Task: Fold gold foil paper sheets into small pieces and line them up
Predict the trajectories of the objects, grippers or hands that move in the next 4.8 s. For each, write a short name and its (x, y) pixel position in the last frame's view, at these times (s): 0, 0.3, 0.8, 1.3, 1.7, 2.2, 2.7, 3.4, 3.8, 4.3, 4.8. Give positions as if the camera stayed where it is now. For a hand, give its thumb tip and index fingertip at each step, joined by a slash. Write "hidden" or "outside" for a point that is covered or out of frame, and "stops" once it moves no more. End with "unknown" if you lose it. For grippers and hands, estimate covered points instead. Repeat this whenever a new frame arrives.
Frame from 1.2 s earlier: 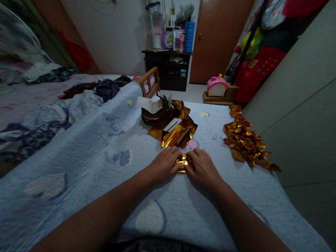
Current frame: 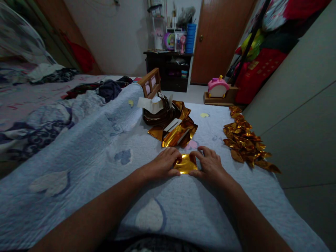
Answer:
left hand: (181, 173)/(181, 163) (180, 173)/(180, 163) (181, 178)/(180, 166) (182, 174)/(181, 172) (180, 171)/(181, 171) (182, 168)/(184, 169) (181, 167)/(179, 170) (179, 163)/(179, 164) stops
right hand: (190, 172)/(190, 157) (199, 171)/(193, 149) (192, 174)/(190, 171) (190, 171)/(189, 171) (192, 172)/(188, 171) (188, 167)/(186, 169) (190, 166)/(189, 170) (191, 162)/(188, 165) stops

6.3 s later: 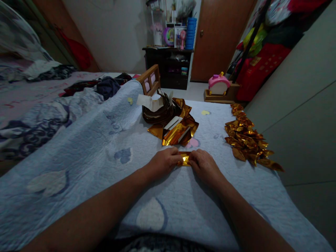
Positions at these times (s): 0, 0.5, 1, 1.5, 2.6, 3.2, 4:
left hand: (179, 161)/(181, 164) (183, 171)/(183, 171) (185, 173)/(189, 169) (185, 172)/(187, 169) (176, 161)/(177, 161) (177, 161)/(178, 162) (174, 160)/(178, 150)
right hand: (192, 160)/(190, 162) (195, 160)/(191, 161) (198, 160)/(194, 159) (190, 160)/(186, 161) (180, 161)/(184, 159) (194, 162)/(189, 148) (192, 162)/(193, 157)

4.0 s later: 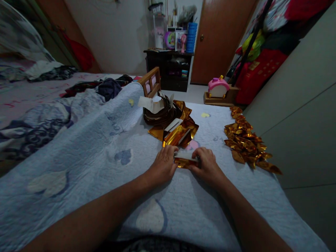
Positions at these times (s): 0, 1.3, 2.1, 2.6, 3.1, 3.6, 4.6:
gold foil paper sheet: (186, 160) (188, 155) (188, 158) (186, 167) (187, 168) (186, 153) (189, 152)
left hand: (174, 162)/(179, 152) (183, 160)/(181, 149) (181, 156)/(179, 157) (184, 157)/(178, 156) (185, 161)/(181, 157) (180, 151)/(176, 149) (183, 157)/(178, 146)
right hand: (191, 164)/(192, 159) (191, 164)/(191, 149) (192, 164)/(191, 162) (190, 163)/(190, 162) (191, 163)/(191, 161) (189, 169)/(187, 149) (199, 154)/(195, 153)

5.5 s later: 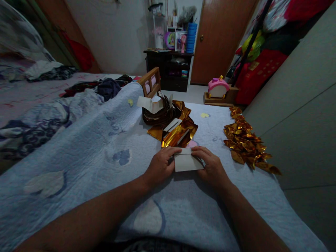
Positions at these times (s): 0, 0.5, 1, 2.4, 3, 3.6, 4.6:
gold foil paper sheet: (187, 160) (188, 155) (187, 150) (185, 168) stops
left hand: (176, 160)/(183, 151) (179, 157)/(183, 154) (182, 154)/(182, 155) (183, 163)/(184, 158) (179, 164)/(188, 156) (181, 163)/(188, 157) (182, 162)/(188, 159)
right hand: (198, 165)/(190, 156) (196, 163)/(190, 156) (194, 160)/(196, 146) (192, 160)/(190, 152) (192, 161)/(190, 154) stops

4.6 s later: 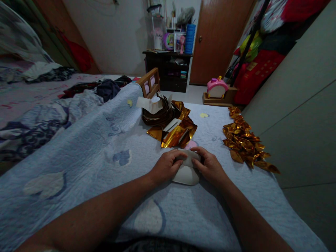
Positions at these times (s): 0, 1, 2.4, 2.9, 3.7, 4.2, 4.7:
left hand: (181, 162)/(188, 159) (181, 164)/(186, 163) (190, 185)/(190, 167) (191, 184)/(190, 166) (179, 179)/(190, 167) (183, 171)/(189, 167) (187, 169)/(189, 168)
right hand: (194, 160)/(189, 152) (195, 161)/(189, 153) (194, 161)/(190, 155) (196, 162)/(190, 156) (194, 160)/(192, 156) (197, 157)/(193, 156) (190, 166)/(191, 166)

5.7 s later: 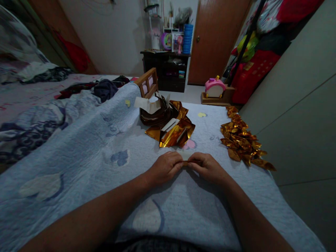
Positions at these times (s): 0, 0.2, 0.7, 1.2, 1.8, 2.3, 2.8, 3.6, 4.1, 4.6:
left hand: (184, 164)/(184, 168) (183, 163)/(182, 168) (182, 159)/(179, 166) (180, 160)/(180, 163) (180, 162)/(181, 163) (179, 161)/(182, 161) (179, 162)/(182, 163) (178, 161)/(177, 163) (179, 163)/(178, 164) (180, 164)/(175, 161)
right hand: (188, 164)/(188, 168) (191, 160)/(191, 165) (191, 159)/(193, 164) (192, 158)/(193, 162) (193, 160)/(192, 163) (192, 161)/(191, 163) (194, 161)/(192, 160) (193, 162)/(190, 159) (194, 164)/(191, 165) (194, 166)/(190, 166)

